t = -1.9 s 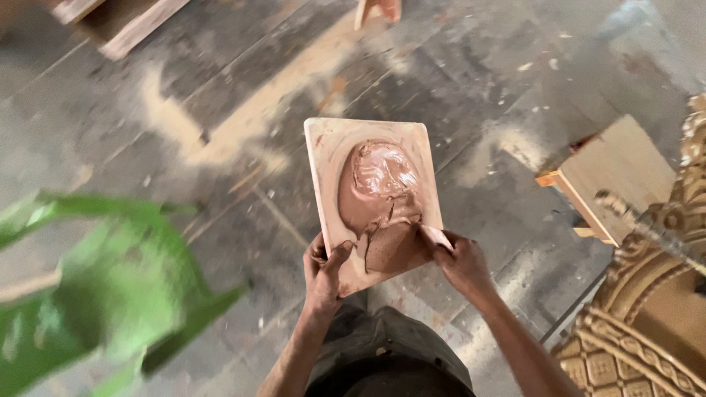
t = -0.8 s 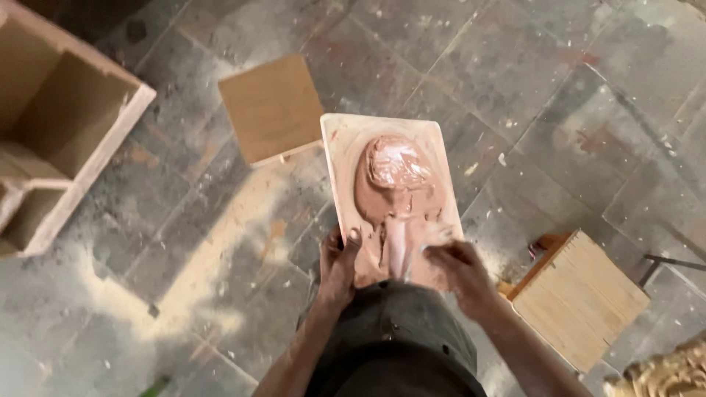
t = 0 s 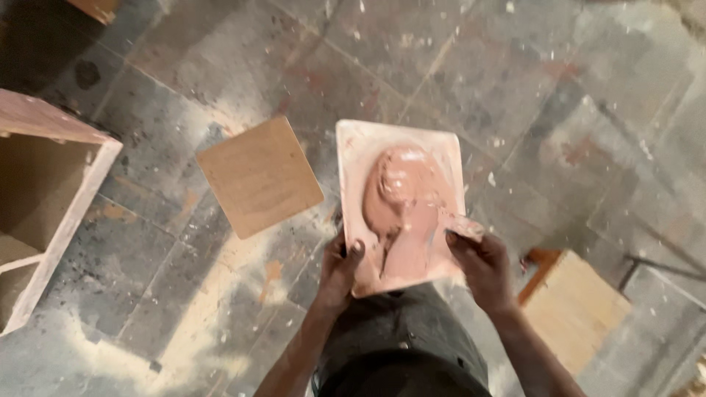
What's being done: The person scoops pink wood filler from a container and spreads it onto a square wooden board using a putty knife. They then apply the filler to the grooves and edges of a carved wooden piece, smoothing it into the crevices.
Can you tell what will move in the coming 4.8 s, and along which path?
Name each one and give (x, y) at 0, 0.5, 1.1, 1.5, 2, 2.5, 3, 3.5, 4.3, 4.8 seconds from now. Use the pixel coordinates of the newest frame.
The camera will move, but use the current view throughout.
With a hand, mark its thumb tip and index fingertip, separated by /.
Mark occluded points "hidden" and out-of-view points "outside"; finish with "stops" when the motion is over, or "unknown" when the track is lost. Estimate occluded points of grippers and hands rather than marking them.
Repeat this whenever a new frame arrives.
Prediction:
square mixing board with pink filler: (402, 204) (377, 149) (383, 175) (378, 181) (387, 188) (363, 242) stops
flat filler scraper: (463, 228) (390, 238) (392, 225) (397, 194) (387, 214) (396, 210) (407, 203) (393, 202) (368, 198) (313, 204)
wooden stool with square brown top: (260, 176) (260, 176) (260, 176) (260, 176) (260, 176) (260, 176) (260, 176) (297, 195) (285, 261) (281, 287)
left hand: (359, 247)/(366, 231) (354, 194)/(359, 194) (372, 198)/(371, 194) (370, 194)/(372, 192) (375, 199)/(372, 207) (344, 183)/(350, 187) (269, 205)/(255, 210) (261, 200)/(257, 194) (308, 247)/(299, 241) (303, 268)/(291, 261)
right hand: (455, 242)/(455, 246) (414, 247)/(398, 233) (394, 224)/(394, 224) (403, 203)/(401, 196) (390, 217)/(383, 211) (398, 212)/(391, 207) (410, 207)/(406, 201) (397, 206)/(395, 201) (373, 205)/(371, 200) (315, 207)/(310, 202)

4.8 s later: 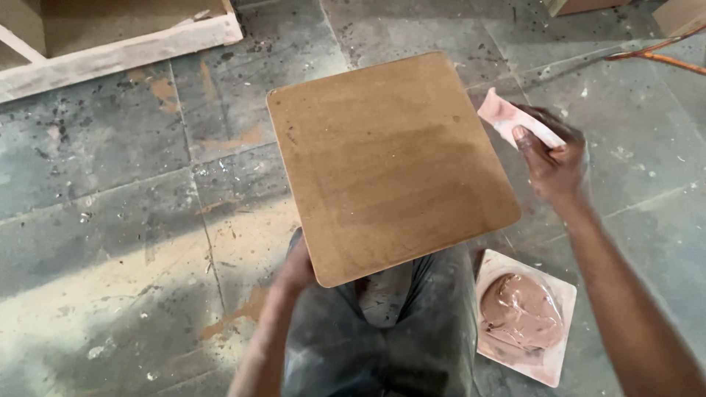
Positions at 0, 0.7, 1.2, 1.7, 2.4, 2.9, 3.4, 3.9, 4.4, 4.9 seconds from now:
flat filler scraper: (516, 124) (430, 108) (441, 97) (375, 194) (390, 262) (368, 217) (357, 146) (389, 166) (373, 168) (488, 191)
wooden stool with square brown top: (392, 165) (402, 196) (403, 191) (399, 186) (410, 181) (408, 175) (405, 175) (413, 179) (410, 178) (387, 178)
left hand: (348, 258)/(342, 225) (313, 204)/(281, 171) (309, 206)/(277, 175) (303, 201)/(274, 172) (294, 208)/(287, 178) (305, 209)/(288, 173) (305, 209)/(287, 179) (308, 210)/(289, 179) (304, 213)/(282, 178) (298, 212)/(270, 183)
right hand: (518, 131)/(515, 116) (440, 122)/(428, 107) (456, 112)/(433, 102) (396, 198)/(369, 198) (434, 265)/(394, 256) (384, 228)/(350, 221) (374, 149)/(348, 140) (413, 160)/(387, 160) (394, 152)/(364, 153) (512, 185)/(479, 185)

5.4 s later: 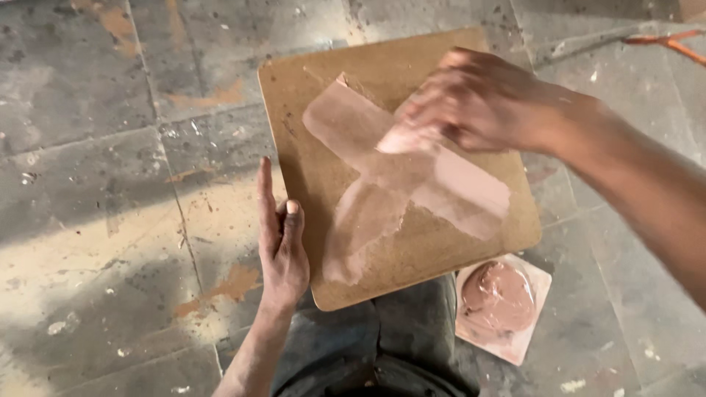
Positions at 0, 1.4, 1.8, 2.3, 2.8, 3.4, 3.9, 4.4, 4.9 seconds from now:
flat filler scraper: (408, 137) (334, 123) (396, 252) (311, 168) (357, 93) (402, 175) (590, 139) (607, 94) (585, 47)
wooden stool with square brown top: (397, 165) (389, 171) (389, 170) (403, 180) (410, 180) (405, 157) (395, 157) (400, 152) (385, 121)
left hand: (294, 206)/(260, 162) (288, 208)/(247, 168) (286, 207)/(257, 169) (301, 240)/(289, 195) (316, 262)/(300, 213) (301, 263)/(290, 217) (366, 300)/(283, 213) (350, 286)/(271, 210) (286, 205)/(237, 106)
right hand: (436, 125)/(410, 126) (362, 118)/(349, 116) (418, 248)/(398, 246) (331, 181)/(290, 174) (382, 105)/(367, 91) (417, 187)/(401, 174) (586, 153)/(598, 117) (605, 110)/(604, 98) (572, 59)/(577, 33)

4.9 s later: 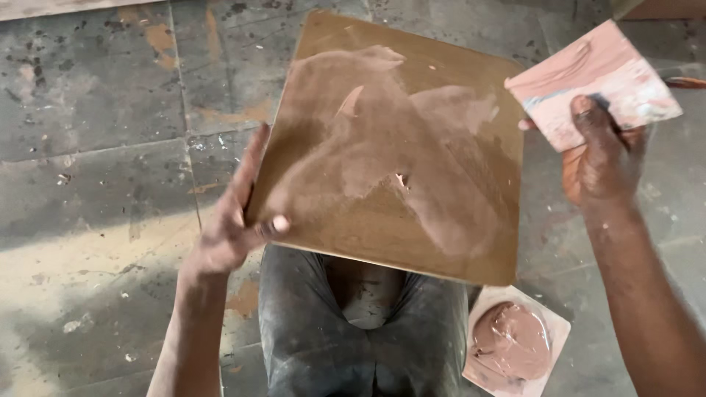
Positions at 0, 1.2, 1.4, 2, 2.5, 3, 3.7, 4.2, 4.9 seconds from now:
flat filler scraper: (592, 88) (492, 89) (507, 105) (445, 38) (514, 203) (429, 65) (439, 25) (519, 218) (489, 164)
wooden stool with square brown top: (395, 149) (385, 145) (378, 134) (379, 127) (379, 114) (379, 126) (383, 122) (371, 115) (371, 117)
left hand: (295, 223)/(256, 129) (276, 4)/(269, 12) (269, 7)/(253, 11) outside outside outside outside outside (198, 82)/(211, 77)
right hand: (579, 99)/(585, 74) (504, 108)/(494, 81) (537, 133)/(514, 109) (482, 33)/(452, 33) (548, 219)/(505, 191) (453, 77)/(444, 76) (457, 30)/(435, 22) (542, 208)/(508, 204) (488, 213)/(481, 199)

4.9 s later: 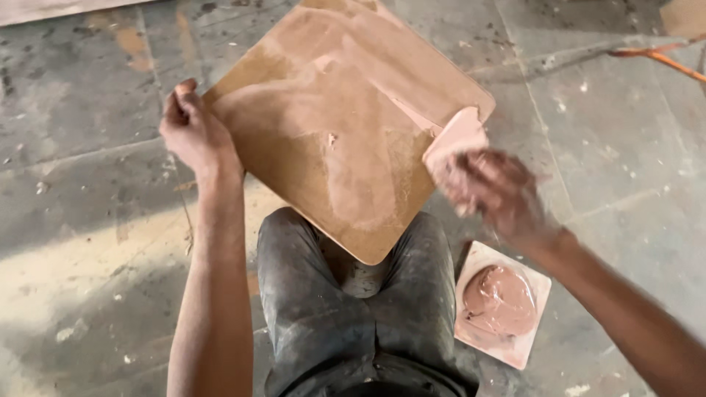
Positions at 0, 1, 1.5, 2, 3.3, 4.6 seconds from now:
flat filler scraper: (458, 152) (411, 240) (435, 168) (435, 65) (480, 146) (444, 247)
wooden stool with square brown top: (347, 119) (343, 110) (359, 110) (343, 111) (346, 106) (350, 104)
left hand: (180, 94)/(191, 89) (170, 98)/(180, 93) (182, 113)/(185, 103) (179, 128)/(185, 117) (183, 133)/(192, 134) (206, 124)/(210, 113)
right hand: (461, 197)/(453, 184) (425, 248)/(392, 222) (429, 174)/(416, 163) (456, 73)/(441, 62) (495, 156)/(456, 149) (465, 271)/(443, 264)

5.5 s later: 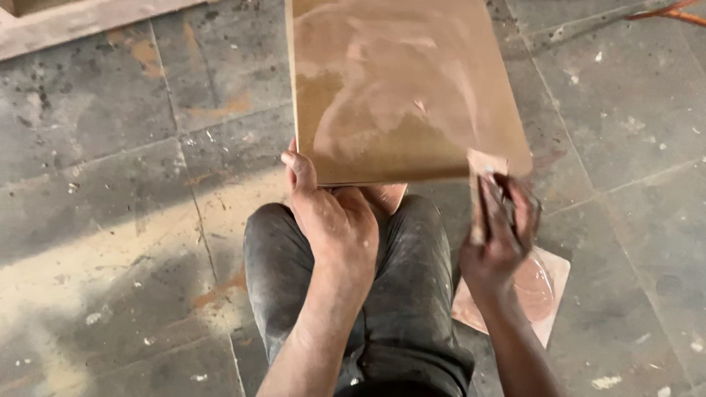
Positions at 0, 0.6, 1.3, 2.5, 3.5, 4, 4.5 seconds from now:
flat filler scraper: (485, 193) (452, 198) (512, 196) (492, 183) (447, 174) (496, 165) (324, 289)
wooden stool with square brown top: (403, 77) (372, 117) (370, 110) (386, 132) (391, 132) (385, 129) (376, 131)
left hand: (283, 158)/(302, 129) (284, 231)/(298, 199) (298, 213)/(304, 188) (283, 129)/(305, 128) (285, 134)/(292, 135) (280, 133)/(290, 128) (270, 131)/(294, 126)
right hand: (484, 199)/(486, 176) (445, 221)/(437, 185) (515, 212)/(512, 205) (524, 180)/(490, 183) (471, 188)/(450, 168) (514, 187)/(500, 174) (357, 313)/(329, 274)

